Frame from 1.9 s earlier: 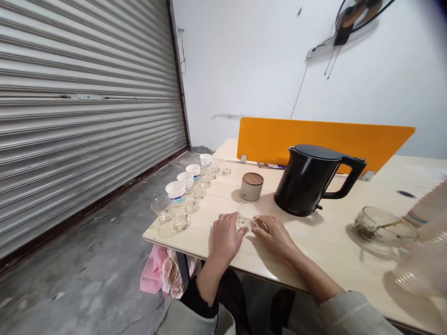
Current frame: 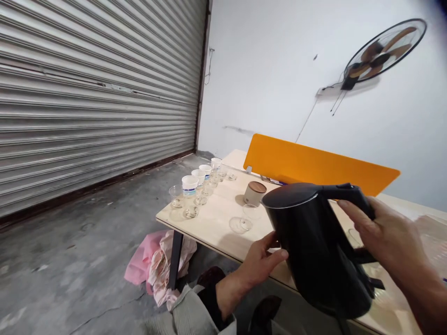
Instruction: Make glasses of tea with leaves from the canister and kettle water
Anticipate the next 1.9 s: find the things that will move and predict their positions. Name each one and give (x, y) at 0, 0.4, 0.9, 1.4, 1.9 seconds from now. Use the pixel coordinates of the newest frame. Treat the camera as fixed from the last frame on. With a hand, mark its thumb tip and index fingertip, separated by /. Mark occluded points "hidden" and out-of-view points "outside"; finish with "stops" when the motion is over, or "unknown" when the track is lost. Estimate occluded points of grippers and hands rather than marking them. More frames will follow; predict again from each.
black electric kettle: (318, 249) (321, 249) (312, 239) (307, 235) (307, 233)
left hand: (289, 252)/(289, 234) (289, 252)/(292, 241) (285, 244)/(292, 243) (280, 241)/(290, 239) (280, 240)/(291, 240)
right hand: (341, 201)/(355, 215) (310, 190)/(328, 200) (291, 183)/(309, 192) (283, 179)/(302, 189) (280, 179)/(298, 185)

